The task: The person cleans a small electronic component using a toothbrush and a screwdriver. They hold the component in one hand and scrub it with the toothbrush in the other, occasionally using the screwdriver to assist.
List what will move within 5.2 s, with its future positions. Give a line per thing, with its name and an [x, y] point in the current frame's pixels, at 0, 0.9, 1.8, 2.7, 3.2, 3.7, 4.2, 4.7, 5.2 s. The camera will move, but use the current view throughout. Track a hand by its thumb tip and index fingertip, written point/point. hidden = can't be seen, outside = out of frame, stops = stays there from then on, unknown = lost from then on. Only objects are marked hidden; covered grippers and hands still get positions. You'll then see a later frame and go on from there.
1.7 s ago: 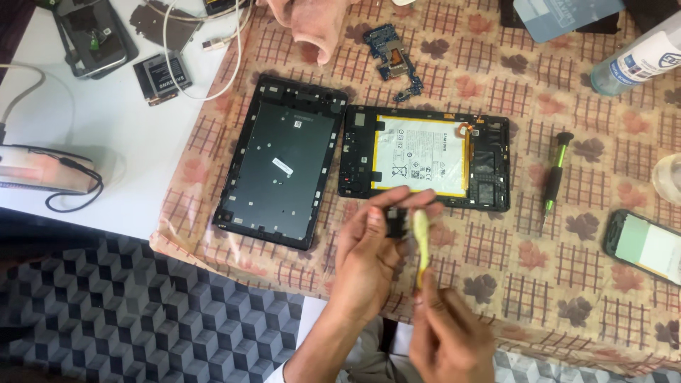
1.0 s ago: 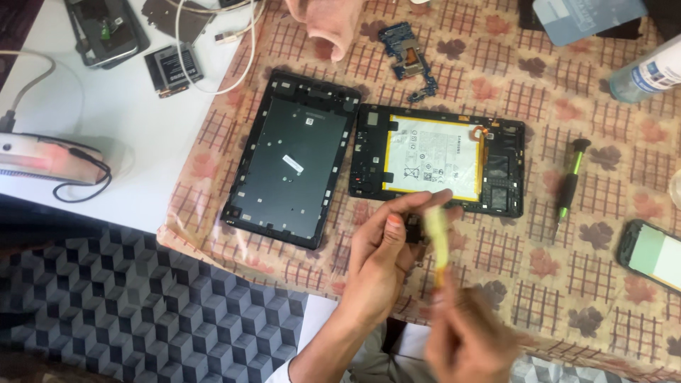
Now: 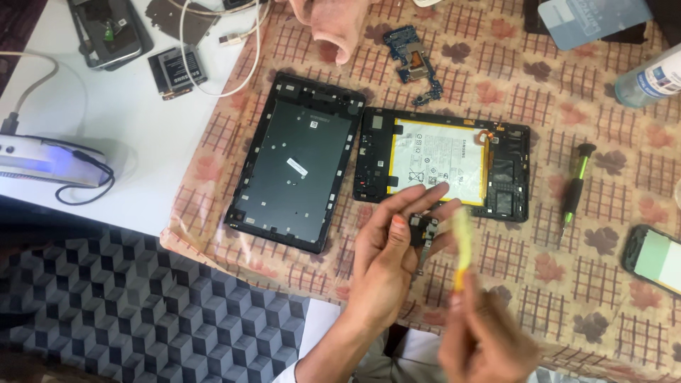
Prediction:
yellow toothbrush: [462, 269] [468, 266] [446, 261] [500, 241] [492, 237] [488, 240] [489, 241] [395, 301] [407, 293]
small black and silver electronic component: [422, 230] [418, 223] [406, 221] [389, 250] [394, 243] [397, 242] [387, 250] [393, 244] [391, 249]
left hand: [398, 213]/[422, 189] [400, 214]/[412, 211] [383, 216]/[400, 221] [356, 201]/[392, 239] [348, 187]/[398, 245] [354, 189]/[437, 232] [346, 192]/[392, 248] [351, 190]/[441, 231] [363, 197]/[438, 247]
right hand: [456, 298]/[461, 271] [467, 291]/[476, 266] [448, 296]/[451, 268] [493, 265]/[503, 242] [487, 264]/[496, 244] [480, 264]/[487, 244] [484, 264]/[494, 246] [412, 327]/[412, 299] [406, 329]/[407, 302]

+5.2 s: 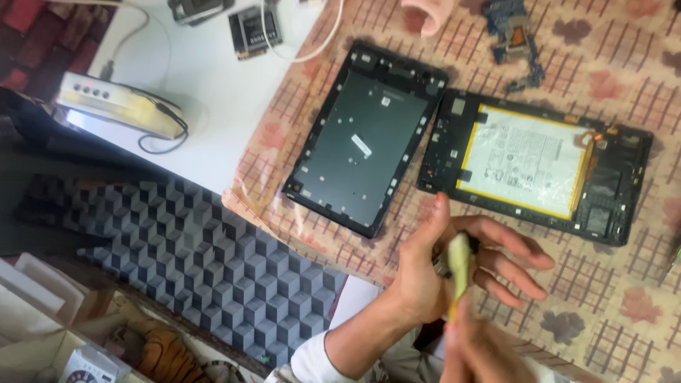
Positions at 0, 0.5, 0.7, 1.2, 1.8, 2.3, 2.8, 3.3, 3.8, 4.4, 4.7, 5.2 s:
yellow toothbrush: [456, 300] [467, 293] [446, 306] [441, 309] [434, 316] [438, 313] [455, 303] [460, 290] [449, 306] [455, 299] [429, 314] [444, 306]
small black and silver electronic component: [451, 255] [459, 256] [466, 260] [457, 262] [463, 264] [465, 264] [453, 270] [454, 270] [449, 271] [441, 267] [451, 270] [462, 260]
left hand: [429, 191]/[510, 264] [434, 193]/[522, 260] [431, 195]/[516, 263] [424, 201]/[509, 265] [430, 200]/[516, 263] [428, 198]/[517, 254] [430, 202]/[517, 248] [423, 201]/[527, 243] [407, 198]/[490, 266] [381, 198]/[515, 231] [408, 193]/[523, 234] [420, 194]/[507, 218]
right hand: [449, 337]/[455, 311] [470, 323]/[482, 296] [444, 337]/[452, 305] [433, 334]/[446, 304] [436, 342]/[443, 314] [453, 330]/[465, 301] [450, 331]/[462, 296] [449, 330]/[462, 294] [458, 335]/[470, 295] [447, 335]/[448, 305] [445, 343]/[445, 308] [469, 332]/[479, 295]

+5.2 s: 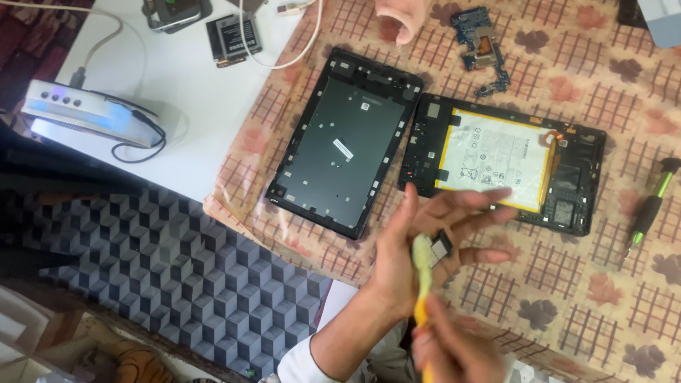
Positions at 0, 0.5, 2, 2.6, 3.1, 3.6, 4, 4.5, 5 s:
yellow toothbrush: [422, 299] [428, 291] [446, 287] [433, 298] [453, 288] [434, 294] [443, 286] [430, 298] [417, 307]
small black and silver electronic component: [436, 250] [420, 254] [421, 260] [422, 262] [421, 264] [416, 262] [415, 263] [421, 260] [427, 257]
left hand: [395, 189]/[474, 208] [376, 187]/[476, 217] [384, 187]/[498, 218] [379, 188]/[499, 219] [378, 188]/[496, 217] [372, 188]/[498, 216] [366, 186]/[500, 213] [375, 185]/[503, 222] [379, 185]/[501, 220]
right hand: [446, 322]/[454, 286] [438, 322]/[439, 282] [446, 334]/[440, 297] [449, 320]/[451, 281] [456, 324]/[461, 286] [444, 332]/[437, 300] [440, 329]/[439, 286] [431, 330]/[426, 290] [437, 332]/[434, 291]

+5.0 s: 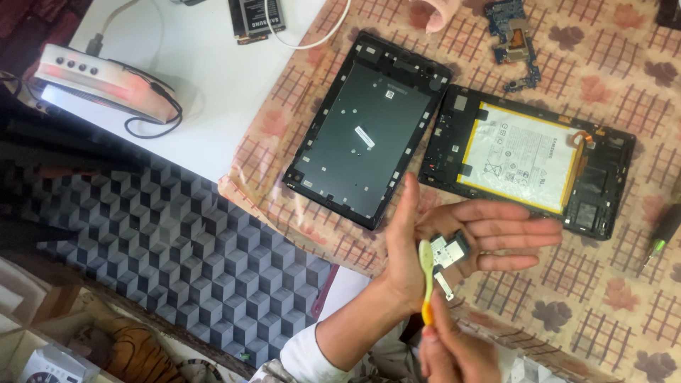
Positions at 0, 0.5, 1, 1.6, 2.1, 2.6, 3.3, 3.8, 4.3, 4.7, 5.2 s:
yellow toothbrush: [428, 300] [431, 299] [450, 289] [434, 308] [442, 305] [476, 299] [467, 315] [471, 320] [479, 329] [482, 325] [457, 300]
right hand: [447, 326]/[445, 285] [452, 326]/[445, 289] [457, 314]/[456, 275] [451, 334]/[448, 299] [459, 334]/[459, 300] [468, 338]/[469, 312] [472, 342]/[473, 320] [491, 348]/[485, 317] [496, 346]/[489, 318] [493, 346]/[485, 318] [464, 331]/[462, 299]

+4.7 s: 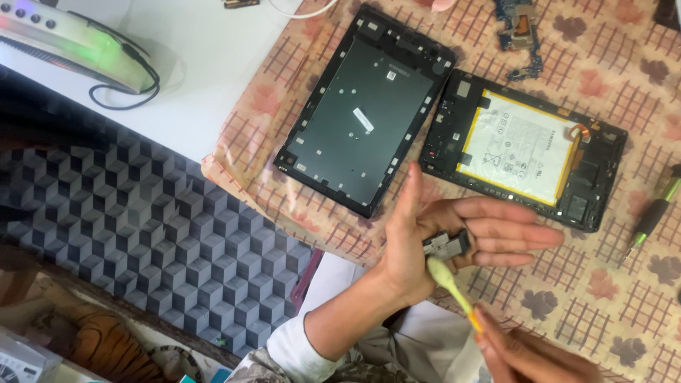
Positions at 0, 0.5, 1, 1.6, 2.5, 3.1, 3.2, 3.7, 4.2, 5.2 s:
yellow toothbrush: [470, 313] [447, 289] [449, 289] [457, 303] [467, 315] [431, 295] [441, 305] [476, 328] [449, 297] [469, 322]
small black and silver electronic component: [445, 245] [447, 243] [444, 238] [438, 235] [433, 237] [434, 237] stops
left hand: [407, 164]/[528, 222] [398, 156]/[524, 218] [396, 161]/[513, 217] [392, 160]/[503, 217] [383, 161]/[488, 212] [381, 165]/[486, 213] [383, 162]/[488, 215] [383, 163]/[492, 219] [386, 161]/[495, 218] [389, 162]/[495, 218]
right hand: [479, 333]/[474, 306] [452, 318]/[454, 288] [466, 327]/[463, 296] [471, 334]/[467, 303] [479, 342]/[476, 311] [435, 314]/[441, 286] [439, 327]/[444, 300] [507, 367]/[492, 325] [463, 330]/[459, 295] [473, 351]/[473, 320]

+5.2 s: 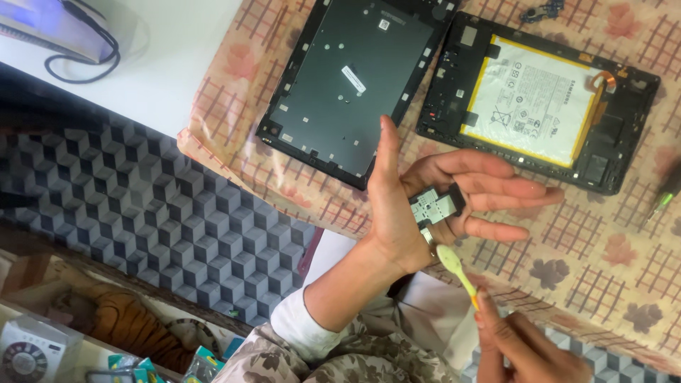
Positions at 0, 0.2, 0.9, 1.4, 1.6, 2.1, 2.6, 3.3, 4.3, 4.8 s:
yellow toothbrush: [472, 292] [459, 277] [473, 306] [448, 285] [439, 261] [460, 255] [448, 262] [438, 293] [430, 273] [459, 258]
small black and silver electronic component: [435, 206] [436, 207] [434, 201] [439, 205] [451, 212] [445, 209] [452, 211] [442, 205] [451, 211] [444, 218]
left hand: [379, 122]/[499, 179] [383, 121]/[505, 179] [381, 120]/[497, 173] [380, 122]/[501, 187] [397, 129]/[515, 211] [401, 123]/[525, 206] [401, 123]/[531, 208] [387, 115]/[503, 187] [384, 133]/[515, 215] [405, 130]/[514, 221]
right hand: [478, 320]/[476, 290] [481, 306]/[474, 277] [468, 313]/[476, 294] [455, 306]/[459, 285] [453, 288]/[452, 259] [460, 285]/[462, 251] [461, 286]/[466, 252] [435, 313]/[441, 285] [453, 284]/[454, 262] [455, 286]/[461, 259]

